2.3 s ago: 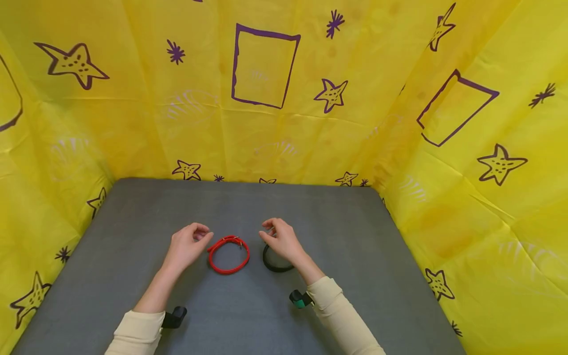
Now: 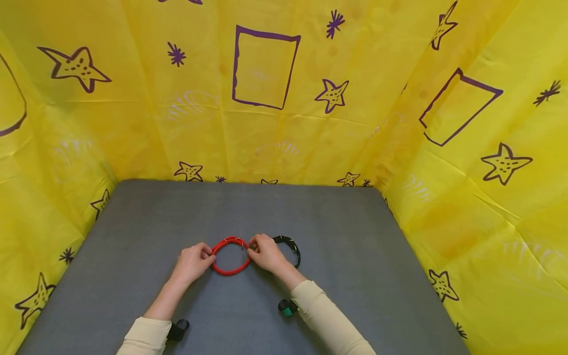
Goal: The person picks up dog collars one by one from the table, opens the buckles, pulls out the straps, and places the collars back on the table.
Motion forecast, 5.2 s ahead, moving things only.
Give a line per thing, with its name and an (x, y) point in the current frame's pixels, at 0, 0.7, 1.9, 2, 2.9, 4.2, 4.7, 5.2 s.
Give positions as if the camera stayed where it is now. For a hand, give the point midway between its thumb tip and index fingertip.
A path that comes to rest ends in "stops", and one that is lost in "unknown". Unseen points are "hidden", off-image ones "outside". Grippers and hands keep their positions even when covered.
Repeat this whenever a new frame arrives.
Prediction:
red dog collar: (231, 255) (231, 255) (230, 256) (230, 255) (237, 242) (244, 235) stops
left hand: (206, 258) (207, 259) (207, 257) (207, 256) (215, 243) (221, 235) (224, 236) (225, 238)
right hand: (245, 250) (243, 251) (242, 253) (242, 251) (249, 239) (257, 234) stops

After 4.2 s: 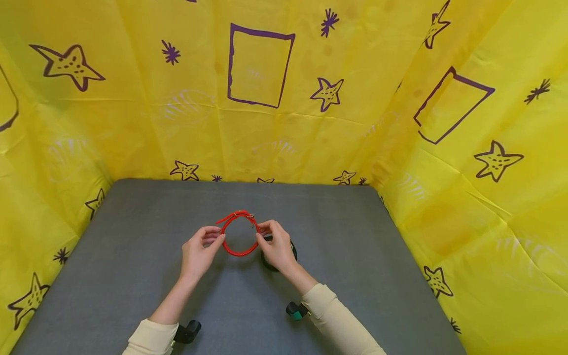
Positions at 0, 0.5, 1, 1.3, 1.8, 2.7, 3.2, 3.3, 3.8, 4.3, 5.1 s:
left hand: (217, 234) (220, 235) (221, 237) (220, 239) (219, 240) (221, 242) (222, 243) (222, 243) (223, 241) (232, 235) (236, 237)

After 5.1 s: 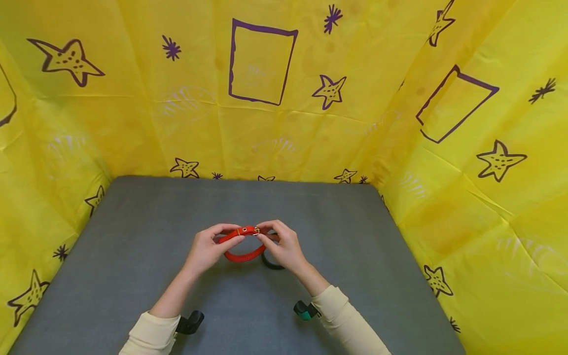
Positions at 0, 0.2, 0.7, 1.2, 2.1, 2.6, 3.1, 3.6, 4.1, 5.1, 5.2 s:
right hand: (253, 235) (254, 235) (247, 235) (245, 241) (245, 244) (246, 243) (247, 242) (247, 240) (244, 243) stops

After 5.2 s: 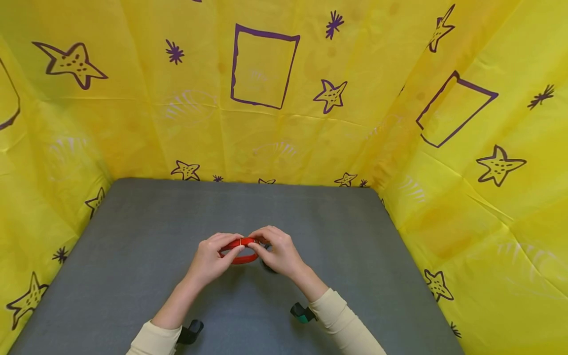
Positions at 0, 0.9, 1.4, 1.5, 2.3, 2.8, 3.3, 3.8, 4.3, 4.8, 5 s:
right hand: (244, 246) (245, 245) (243, 248) (243, 248) (246, 245) (245, 245) (245, 243) (246, 240) (248, 237) (251, 231) (252, 229)

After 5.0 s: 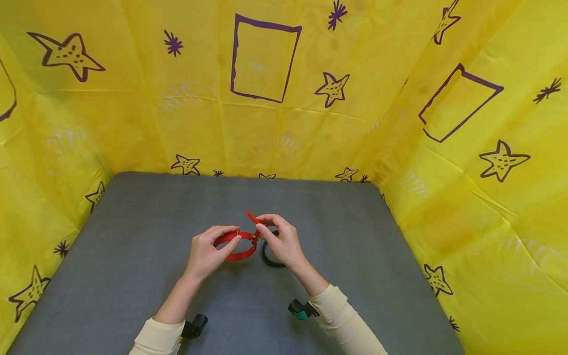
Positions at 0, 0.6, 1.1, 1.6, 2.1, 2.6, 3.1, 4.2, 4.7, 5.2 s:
left hand: (234, 236) (233, 234) (239, 242) (240, 243) (240, 246) (240, 246) (238, 245) stops
right hand: (253, 225) (254, 221) (250, 225) (248, 228) (244, 235) (242, 236) (246, 234) (246, 232) (240, 236) (240, 236)

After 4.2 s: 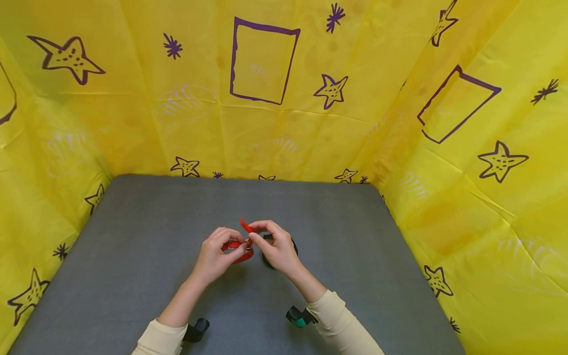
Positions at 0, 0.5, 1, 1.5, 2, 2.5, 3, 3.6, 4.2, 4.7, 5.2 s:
left hand: (240, 245) (242, 246) (240, 243) (235, 239) (235, 240) (234, 238) (234, 236) (232, 235) (232, 240) stops
right hand: (246, 234) (239, 238) (239, 237) (242, 245) stops

